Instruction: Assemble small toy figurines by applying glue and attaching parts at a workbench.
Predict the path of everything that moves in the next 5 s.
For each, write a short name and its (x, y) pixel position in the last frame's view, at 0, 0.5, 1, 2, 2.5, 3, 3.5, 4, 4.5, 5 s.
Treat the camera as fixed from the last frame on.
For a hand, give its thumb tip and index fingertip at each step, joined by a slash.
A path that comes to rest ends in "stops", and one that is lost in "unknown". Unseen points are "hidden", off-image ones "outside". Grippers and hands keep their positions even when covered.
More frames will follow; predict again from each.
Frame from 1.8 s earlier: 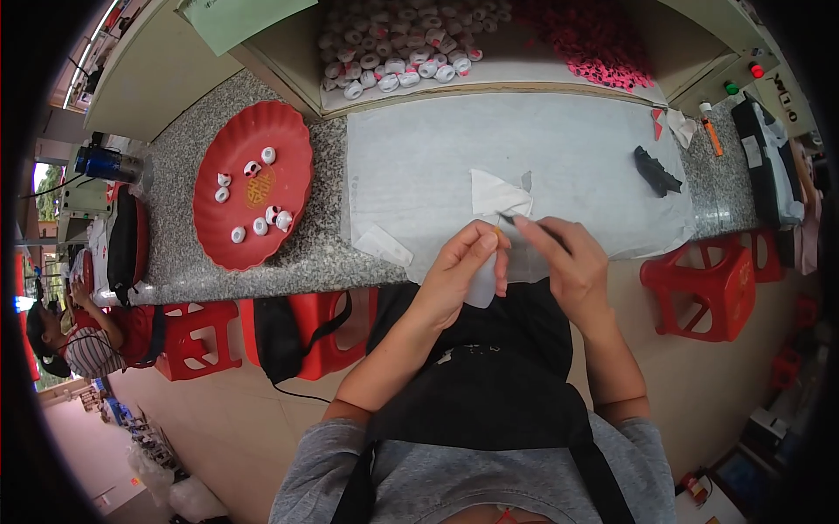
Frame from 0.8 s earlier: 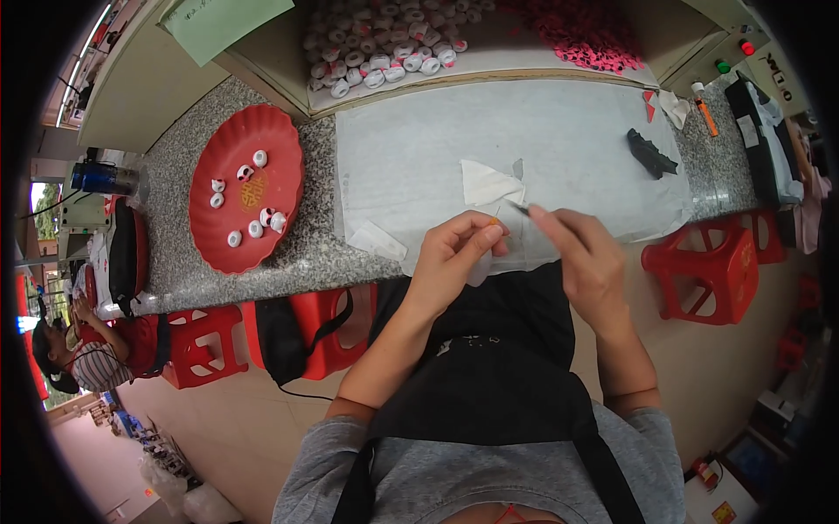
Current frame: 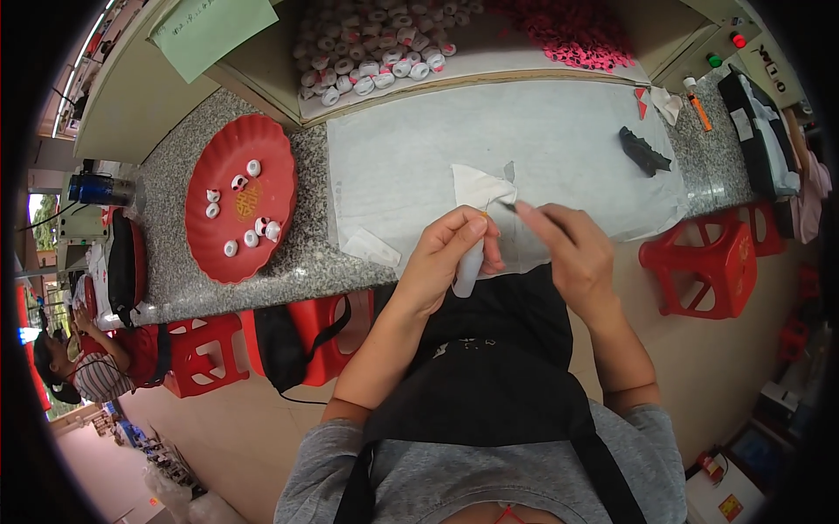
translucent glue bottle with orange nozzle: (469, 265) (469, 254) (487, 201) (554, 207) (556, 196) (531, 226) (580, 221) (550, 279) (529, 305) (523, 308)
black craft knife: (535, 217) (654, 150) (684, 153) (691, 156) stops
white toy head with pink bow: hidden hidden hidden hidden (432, 162) (431, 231) (436, 241) (439, 243) stops
left hand: (479, 218)/(491, 234) (475, 213)/(485, 237) (483, 165)/(505, 184) (443, 14)/outside (428, 167)/(429, 149) (434, 241)/(428, 217) (439, 260)/(426, 222) (443, 265)/(430, 223) stops
right hand: (564, 225)/(541, 196) (665, 180)/(661, 138) (681, 143)/(687, 118) (543, 216)/(553, 185) (547, 211)/(560, 171) (534, 245)/(527, 197) (589, 231)/(585, 197) (536, 314)/(576, 257) (495, 343)/(551, 295) (496, 341)/(547, 297)

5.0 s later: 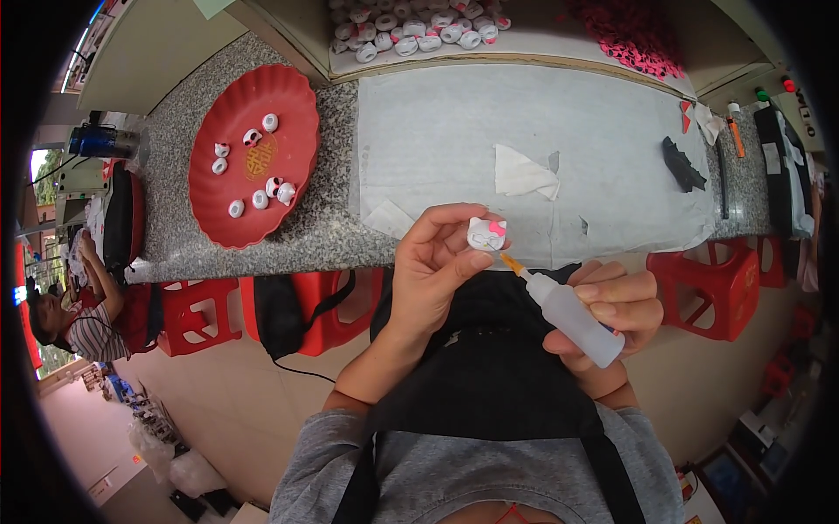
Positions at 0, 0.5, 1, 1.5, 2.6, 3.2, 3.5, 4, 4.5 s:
translucent glue bottle with orange nozzle: (573, 317) (574, 319) (578, 318) (577, 321) (570, 317) (566, 319) (574, 311) (616, 97) (568, 19)
white toy head with pink bow: (486, 233) (485, 232) (488, 237) (493, 240) (494, 241) (494, 241) (496, 237) (438, 209) (441, 220)
left hand: (488, 258)/(479, 209) (489, 256)/(475, 206) (490, 259)/(479, 211) (494, 262)/(484, 217) (500, 265)/(494, 224) (497, 264)/(491, 225) (500, 260)/(494, 220) (449, 231)/(429, 192) (451, 244)/(433, 202)
right hand: (537, 348)/(599, 310) (538, 347)/(600, 313) (544, 344)/(603, 310) (541, 349)/(603, 316) (534, 345)/(595, 310) (527, 343)/(585, 315) (540, 332)/(596, 303) (603, 105)/(614, 84) (570, 32)/(572, 23)

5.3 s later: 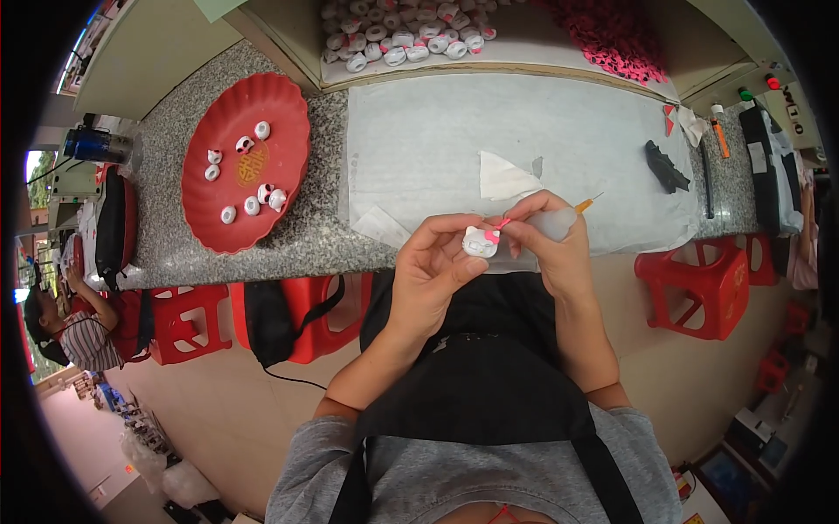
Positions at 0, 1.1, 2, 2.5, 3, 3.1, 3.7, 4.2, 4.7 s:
translucent glue bottle with orange nozzle: (556, 223) hidden (535, 248) (543, 254) (543, 250) (543, 251) (542, 248) stops
white toy head with pink bow: (480, 241) (481, 239) (485, 249) (493, 255) (491, 254) (491, 255) (492, 246) stops
pink toy sunglasses: (498, 224) hidden (491, 258) (498, 262) (493, 261) (493, 262) (493, 255) hidden hidden
left hand: (484, 265)/(477, 221) (479, 255)/(473, 225) (479, 266)/(479, 228) (485, 271)/(489, 240) (481, 265)/(484, 237) (481, 266)/(484, 236) (482, 259)/(487, 222) stops

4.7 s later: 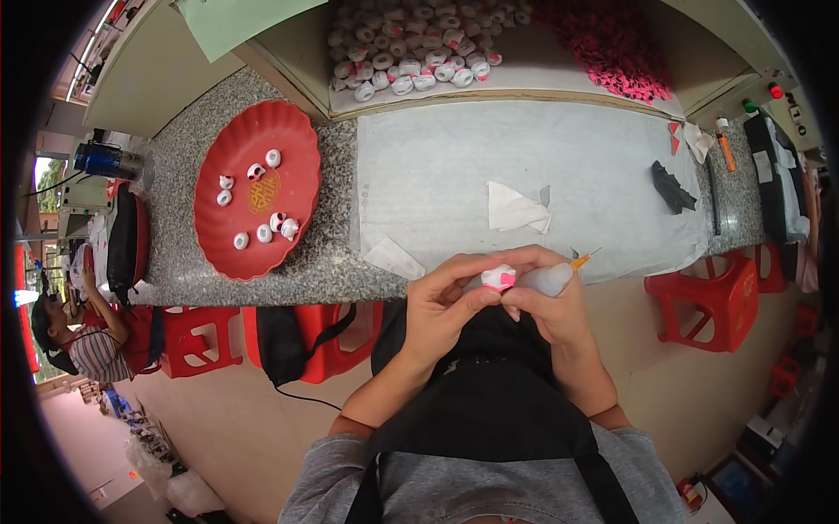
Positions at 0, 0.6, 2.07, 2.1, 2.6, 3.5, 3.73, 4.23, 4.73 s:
translucent glue bottle with orange nozzle: (548, 279) (553, 283) (624, 284) (621, 281) (592, 280) (606, 316) (592, 331) (581, 338) (577, 345)
white toy head with pink bow: (498, 278) (501, 292) (252, 212) stops
white toy head with pink bow: hidden hidden (531, 94) (518, 110) (473, 249) (490, 272) (491, 271) (494, 276) hidden
left hand: (493, 298)/(496, 259) (497, 307)/(504, 279) (526, 90)/(522, 73) (527, 112)/(521, 98) (478, 259)/(486, 227) (493, 292)/(485, 248) (495, 293)/(487, 250) (497, 298)/(489, 253) unknown
right hand: (506, 293)/(499, 260) (516, 295)/(509, 267) (590, 284)/(591, 250) (587, 282)/(589, 246) (589, 294)/(584, 230) (602, 339)/(630, 293) (579, 366)/(617, 315) (563, 376)/(609, 324) (540, 373)/(601, 337)

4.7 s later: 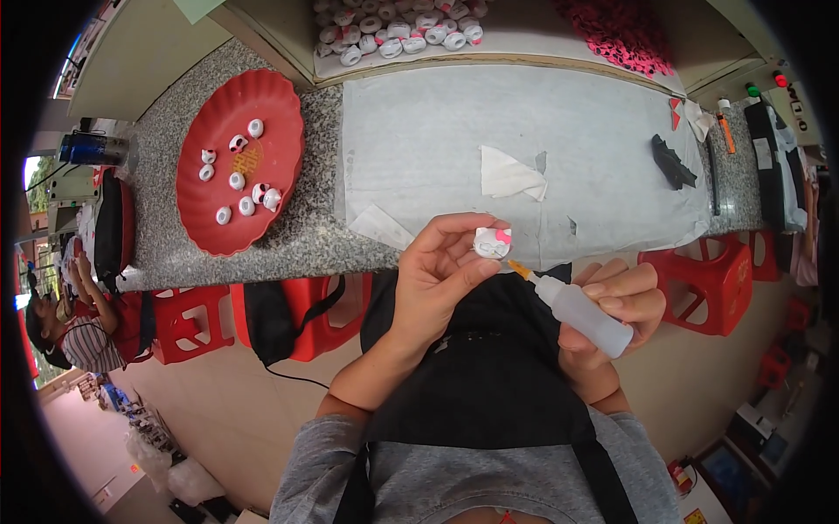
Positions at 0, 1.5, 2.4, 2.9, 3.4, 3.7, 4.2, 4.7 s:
translucent glue bottle with orange nozzle: (582, 314) (579, 314) (579, 306) (606, 102) (571, 8) (613, 117) (571, 217) (570, 237)
white toy head with pink bow: hidden (495, 248) (492, 243) (399, 207) (412, 215) (465, 208) (509, 229) (497, 224)
pink toy sunglasses: hidden hidden hidden hidden hidden (578, 116) (524, 217) (509, 246)
right hand: (542, 345)/(608, 306) (539, 342)/(607, 309) (543, 332)/(605, 297) (592, 113)/(602, 90) (564, 13)/(570, 8) (586, 116)/(588, 115) (530, 224)/(536, 216) (527, 244)/(535, 239)

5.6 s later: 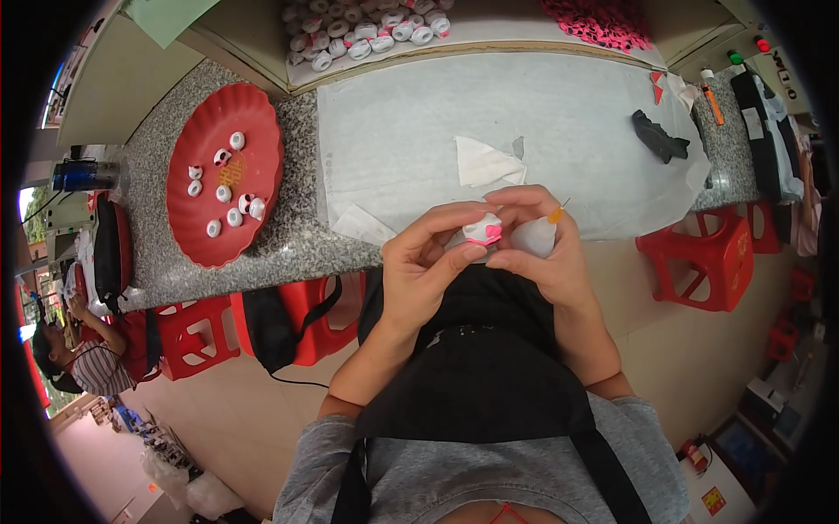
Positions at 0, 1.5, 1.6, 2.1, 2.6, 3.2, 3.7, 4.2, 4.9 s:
translucent glue bottle with orange nozzle: (535, 236) (534, 230) (533, 231) (532, 230) (519, 184) (493, 260) (514, 243) (553, 239) (539, 180)
white toy head with pink bow: (482, 229) (488, 233) (483, 232) (483, 230) (411, 206) (435, 221) (432, 224) (459, 220) (449, 205)
pink toy sunglasses: (484, 242) (489, 244) (486, 243) (486, 240) (421, 213) (426, 224) (430, 234) (468, 230) (459, 215)
folded white tissue: (486, 162) (486, 162) (486, 162) (486, 162) (474, 162) (479, 204) (483, 239) (497, 218) (497, 165)
left hand: (478, 251)/(477, 215) (477, 254)/(483, 218) (477, 254)/(479, 218) (476, 247)/(477, 214) (411, 221)/(401, 195) (429, 232)/(425, 205) (423, 234)/(415, 200) (451, 234)/(448, 202) (451, 220)/(445, 191)
right hand: (490, 257)/(496, 215) (494, 253)/(491, 218) (492, 251)/(487, 216) (494, 245)/(484, 213) (498, 176)/(498, 163) (468, 236)/(468, 221) (488, 250)/(490, 236) (506, 225)/(510, 217) (509, 171)/(510, 135)

